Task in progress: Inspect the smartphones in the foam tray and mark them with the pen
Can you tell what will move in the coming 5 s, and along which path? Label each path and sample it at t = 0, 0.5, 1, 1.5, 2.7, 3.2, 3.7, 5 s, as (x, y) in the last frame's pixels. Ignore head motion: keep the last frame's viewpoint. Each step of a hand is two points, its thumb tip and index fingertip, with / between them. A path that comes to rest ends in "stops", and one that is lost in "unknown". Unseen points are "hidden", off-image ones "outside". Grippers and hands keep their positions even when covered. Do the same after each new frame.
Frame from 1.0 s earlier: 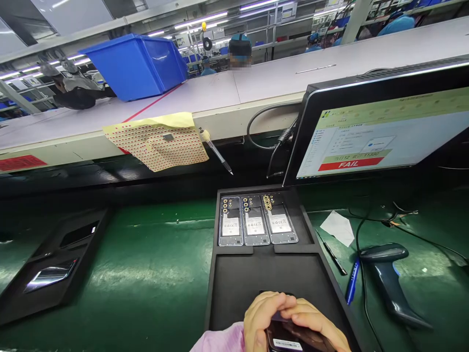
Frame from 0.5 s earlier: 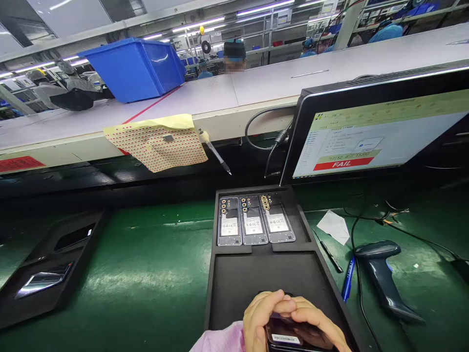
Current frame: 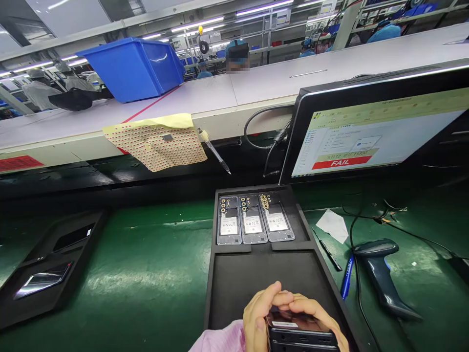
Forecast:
smartphone with control panel screen: (300, 330) (299, 330) (298, 333) (298, 340) (297, 332) (312, 328) (334, 308) (291, 290)
smartphone with login screen: (302, 339) (301, 341) (300, 344) hidden hidden (314, 338) (333, 300) (291, 287)
smartphone with login screen: (302, 348) (301, 349) hidden hidden hidden (316, 348) (333, 292) (290, 282)

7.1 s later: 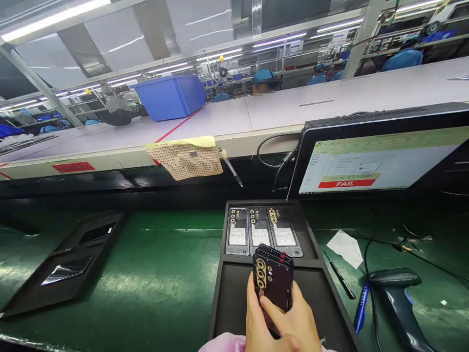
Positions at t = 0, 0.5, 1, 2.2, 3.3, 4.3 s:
smartphone with control panel screen: (273, 281) (278, 323) (269, 321) (267, 323) (315, 316) hidden
smartphone with login screen: (274, 272) (262, 310) (251, 304) (249, 308) (251, 304) (272, 321)
smartphone with login screen: (275, 266) (255, 308) hidden hidden hidden hidden
left hand: (288, 328)/(254, 274) (261, 311)/(301, 332) (249, 290)/(298, 317) (249, 286)/(297, 318) (234, 277)/(264, 272) (253, 296)/(297, 317)
right hand: (267, 297)/(272, 288) (283, 280)/(280, 257) (290, 309)/(285, 316) (282, 264)/(276, 254) (312, 334)/(299, 297) (269, 274)/(260, 271)

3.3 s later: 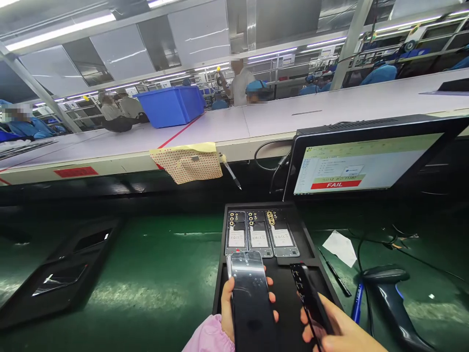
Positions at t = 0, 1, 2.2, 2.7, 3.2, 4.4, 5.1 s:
smartphone with control panel screen: (311, 305) hidden (325, 306) stops
smartphone with login screen: (251, 301) (272, 315) (267, 316) (268, 318) (268, 311) (280, 311) (275, 305)
smartphone with login screen: hidden hidden hidden hidden hidden (260, 306) (244, 306)
left hand: (234, 276)/(263, 271) (253, 293)/(295, 311) (243, 287)/(287, 300) (245, 286)/(290, 300) (245, 278)/(283, 295) (264, 284)/(279, 296) (241, 279)/(261, 301)
right hand: (310, 326)/(297, 294) (268, 271)/(260, 269) (294, 261)/(291, 272) (285, 267)/(284, 278) (309, 293)/(298, 282) (285, 290)/(303, 261) (286, 307)/(289, 273)

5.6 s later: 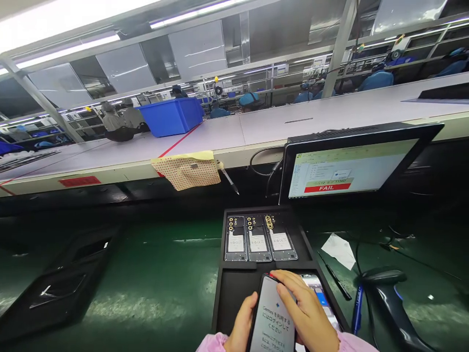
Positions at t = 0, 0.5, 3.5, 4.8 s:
smartphone with login screen: (273, 318) (266, 318) (247, 293) (247, 293)
black foam tray: (267, 274) (267, 274) (270, 278) (263, 263)
left hand: (254, 288)/(288, 307) (247, 284)/(288, 303) (209, 339)/(214, 313) (215, 285)/(213, 268)
right hand: (280, 285)/(270, 275) (287, 312)/(281, 317) unknown

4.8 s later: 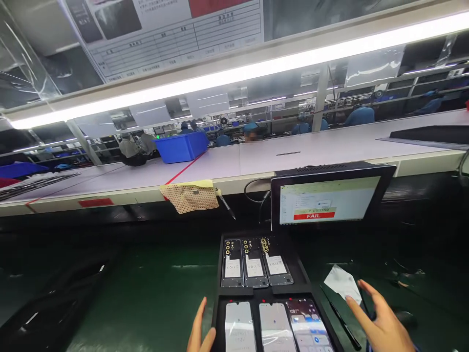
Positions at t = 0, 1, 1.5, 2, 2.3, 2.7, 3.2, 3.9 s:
black foam tray: (264, 296) (264, 296) (263, 295) (262, 311) (258, 303) stops
light blue smartphone with label: (233, 263) (233, 263) (233, 263) (233, 263) (233, 263) (232, 271) (237, 268) (242, 269)
dark smartphone with gold camera rings: (276, 261) (276, 261) (276, 261) (276, 261) (276, 261) (273, 272) (280, 265) (277, 268)
left hand: (209, 318)/(208, 299) (237, 264)/(230, 255) (221, 269)/(223, 268) (220, 280)/(219, 264) (227, 255)/(226, 245) (228, 241)/(229, 244) (236, 272)/(234, 262) (242, 278)/(237, 257)
right hand: (351, 293)/(359, 281) (278, 250)/(282, 246) (293, 257)/(290, 257) (298, 268)/(304, 260) (273, 265)/(280, 270) (277, 263)/(280, 265) (281, 260)/(281, 257) (279, 263)/(280, 257)

